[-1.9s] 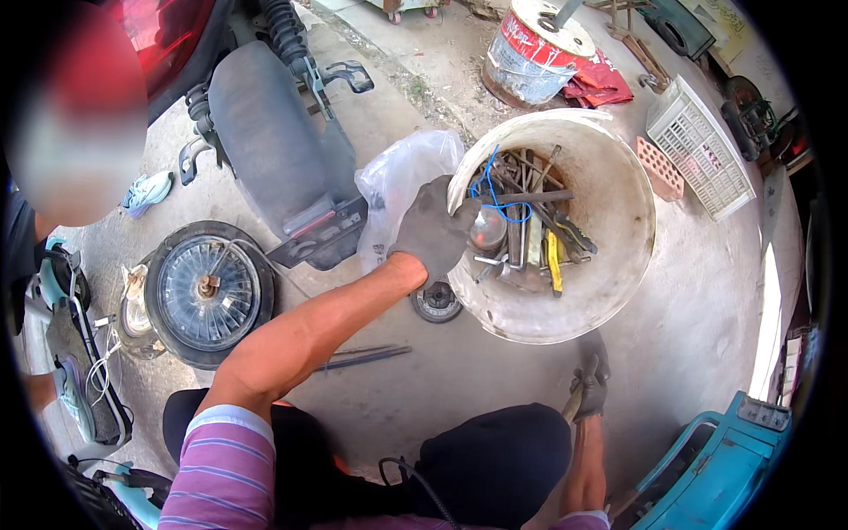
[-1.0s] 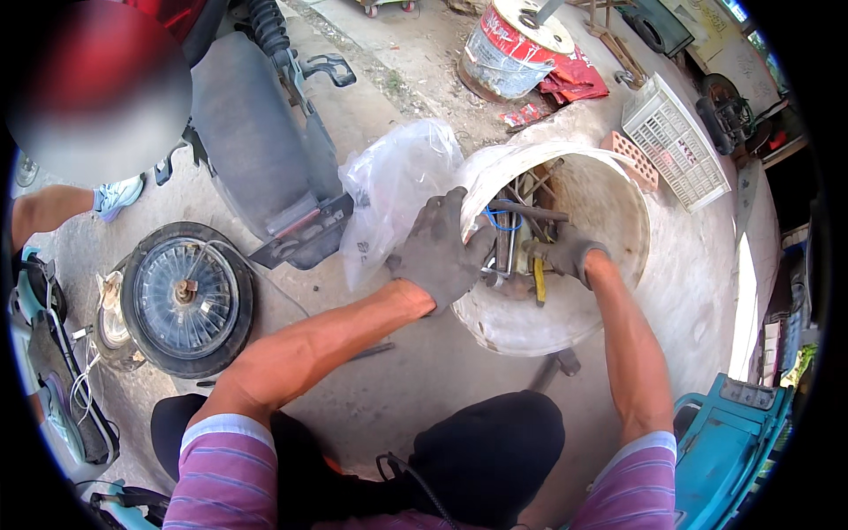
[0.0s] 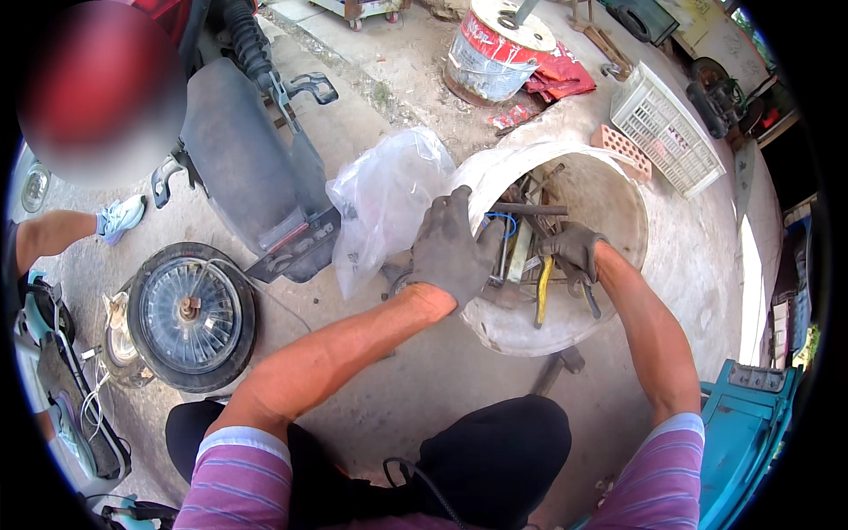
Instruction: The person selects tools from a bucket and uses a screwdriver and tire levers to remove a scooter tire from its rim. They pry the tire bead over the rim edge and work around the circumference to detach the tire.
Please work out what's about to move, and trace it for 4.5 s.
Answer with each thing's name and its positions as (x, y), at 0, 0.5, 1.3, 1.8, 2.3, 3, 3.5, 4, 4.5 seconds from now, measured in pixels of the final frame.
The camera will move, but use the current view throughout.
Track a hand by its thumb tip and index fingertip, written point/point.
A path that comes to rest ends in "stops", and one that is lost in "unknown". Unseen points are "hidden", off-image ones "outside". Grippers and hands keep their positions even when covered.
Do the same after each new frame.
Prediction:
white plastic bucket: (547, 249) (546, 234) (549, 242) (558, 265) (562, 273) (563, 245) (544, 224) (538, 223) (552, 240)
bunch of spanner, socket wrench and pliers: (559, 262) (634, 264) (567, 366) (579, 367) (579, 367) (579, 367) (579, 367) hidden hidden
bunch of long tools with blue wire: (513, 236) (513, 236) (513, 236) (513, 236) (514, 258) (626, 336) (635, 389) (561, 372) (546, 372)
left hand: (496, 227)/(462, 188) (489, 216)/(456, 183) (486, 228)/(462, 188) (506, 257)/(474, 205) (505, 265)/(483, 213) (515, 222)/(479, 179) (494, 188)/(461, 166) (478, 202)/(469, 175) (495, 223)/(473, 185)
right hand: (541, 249)/(547, 251) (633, 278)/(642, 265) (576, 350)/(582, 347) (519, 244)/(549, 237) (500, 252)/(502, 257) (612, 334)/(593, 311) (631, 421)/(622, 394) (553, 368)/(553, 365) (590, 342)/(594, 330)

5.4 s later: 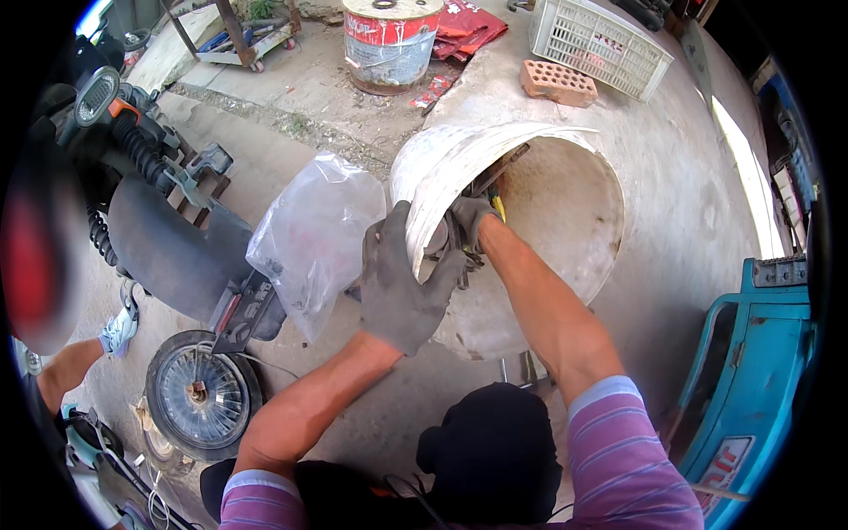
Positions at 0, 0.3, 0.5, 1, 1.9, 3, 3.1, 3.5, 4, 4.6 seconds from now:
white plastic bucket: (509, 240) (506, 232) (499, 228) (494, 215) (490, 221) (494, 202) (487, 198) (485, 201) (483, 204) (509, 216)
bunch of adjustable wrench and T-wrenches: (470, 238) (473, 237) (471, 238) (481, 236) (501, 251) (653, 304) (666, 308) (675, 321) (567, 320) (544, 360)
left hand: (450, 257)/(403, 206) (439, 245)/(392, 198) (433, 237)/(385, 191) (437, 226)/(388, 187) (431, 222)/(385, 190) (421, 190)/(382, 170) (412, 185)/(380, 172) (408, 186)/(380, 171) (406, 197)/(374, 177) (458, 203)/(405, 173)
right hand: (434, 203)/(433, 208) (442, 205)/(448, 201) (437, 206)/(439, 211) (443, 210)/(448, 205) (471, 225)/(482, 220) (647, 328)/(633, 301) (660, 339)/(645, 303) (673, 331)/(663, 311) (557, 308)/(557, 303) (484, 284)/(485, 266)

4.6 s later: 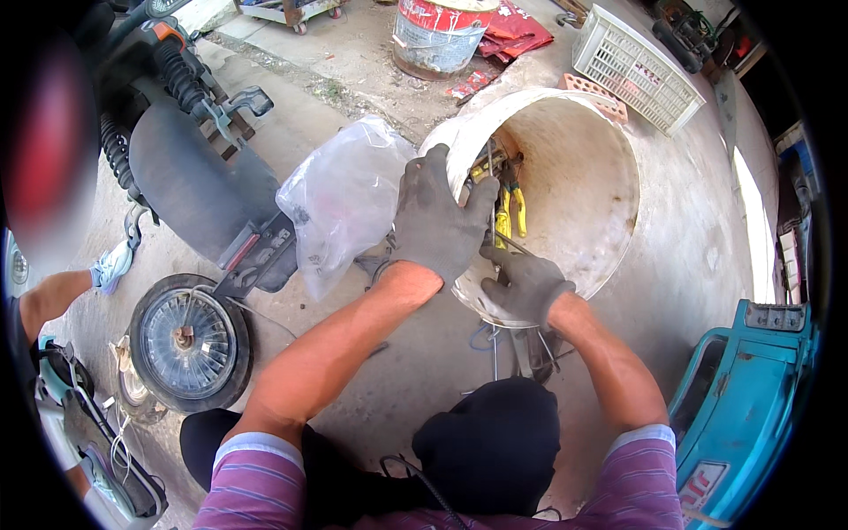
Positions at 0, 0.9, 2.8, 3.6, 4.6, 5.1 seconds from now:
white plastic bucket: (533, 208) (519, 211) (524, 216) (528, 228) (517, 218) (515, 217)
small round tins: (445, 184) (445, 184) (445, 184) (460, 189) (498, 200) (649, 267)
left hand: (488, 187)/(440, 150) (460, 191)/(426, 157) (446, 203)/(417, 162) (453, 211)/(427, 165) (437, 207)/(411, 165) (436, 204)/(406, 162)
right hand: (493, 271)/(495, 255) (531, 190)/(521, 207) (428, 171)/(453, 163) (459, 149)/(446, 163) (492, 194)/(474, 191) (680, 282)/(654, 253)

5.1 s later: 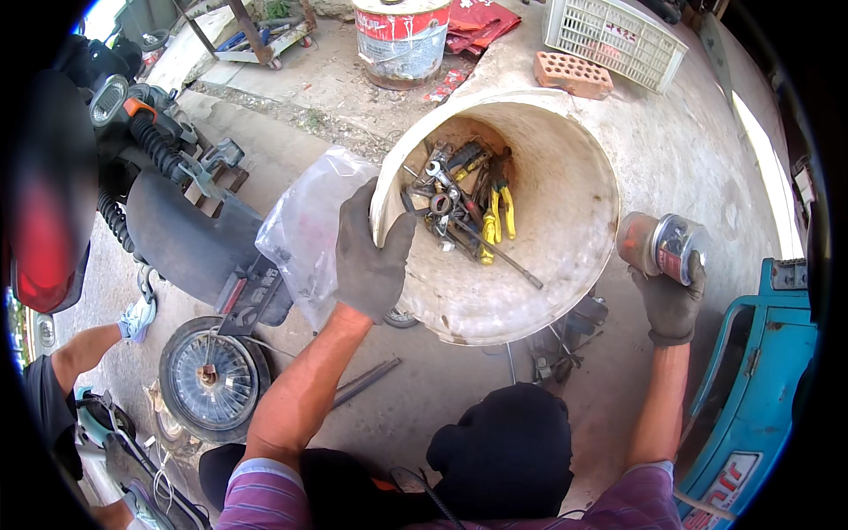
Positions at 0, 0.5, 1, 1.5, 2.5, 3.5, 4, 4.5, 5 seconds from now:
white plastic bucket: (496, 219) (495, 216) (508, 218) (516, 232) (504, 220) (481, 199) (490, 203) (518, 225) (494, 214)
small round tins: (662, 246) (619, 255) hidden hidden hidden (611, 284) stops
bunch of yellow pliers and spanners: (493, 219) (493, 219) (493, 219) (491, 218) (541, 261) (580, 314) (559, 333) stops
left hand: (409, 220)/(374, 183) (405, 223)/(373, 189) (434, 220)/(394, 180) (446, 233)/(409, 187) (422, 211)/(389, 175) (388, 196)/(362, 179) (396, 202)/(368, 180) (439, 223)/(406, 179) (412, 224)/(377, 187)
right hand: (700, 257)/(668, 229) (627, 229)/(621, 240) (505, 258)/(521, 205) (466, 240)/(492, 203) (552, 297)/(542, 238) (562, 323)/(573, 296) (592, 298)/(608, 271) (446, 198)/(437, 176) (446, 232)/(437, 212)

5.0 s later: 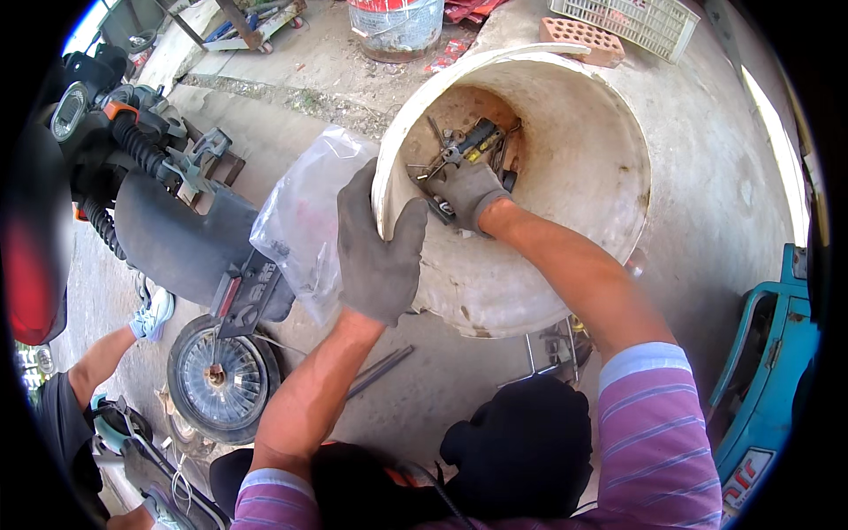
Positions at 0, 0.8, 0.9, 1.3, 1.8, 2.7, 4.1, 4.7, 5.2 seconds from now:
white plastic bucket: (510, 192) (521, 209) (523, 209) (524, 208) (517, 200) (508, 190) (526, 196) (507, 184) (521, 198)
right hand: (454, 211)/(443, 189) (490, 151)/(507, 133) (491, 146)/(504, 135) (478, 120)/(473, 124) (485, 192)/(504, 188) (418, 198)/(430, 188) (502, 173)/(506, 173) (517, 201)/(523, 199) (495, 214)/(499, 212)

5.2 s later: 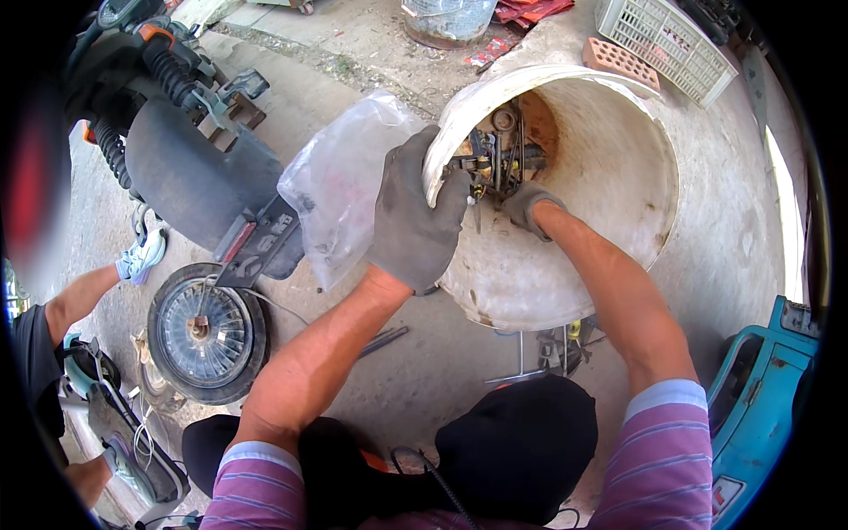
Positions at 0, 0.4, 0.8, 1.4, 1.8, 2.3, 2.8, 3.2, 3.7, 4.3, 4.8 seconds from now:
white plastic bucket: (551, 197) (541, 184) (504, 132) (478, 110) (458, 116) stops
scooter hub motor wheel with tire: (205, 333) (205, 333) (205, 333) (205, 333) (205, 333) (205, 333) (205, 333) (222, 325) (223, 337) (229, 340) (245, 358)
red-handled screwdriver: hidden (547, 141) (536, 136) (455, 189) (235, 247) (91, 393) (181, 371) (199, 358) (178, 358) (218, 315) (235, 316)
left hand: (463, 177)/(430, 132) (451, 169)/(423, 132) (401, 117)/(376, 106) (392, 110)/(352, 58) (306, 230)/(308, 197) (257, 353)/(263, 341) (189, 383)/(193, 372) (156, 338)/(146, 333) (165, 358)/(155, 353) (175, 344)/(159, 317) (191, 325)/(182, 309)
right hand: (512, 210)/(515, 210) (546, 144)/(553, 158) (545, 138)/(546, 124) (562, 180)/(544, 155) (478, 184)/(441, 159) (252, 370)/(231, 337) (230, 357)/(236, 354) (239, 342)/(247, 340) (217, 330)/(220, 326) (225, 289)/(226, 284) (235, 295)/(239, 292)

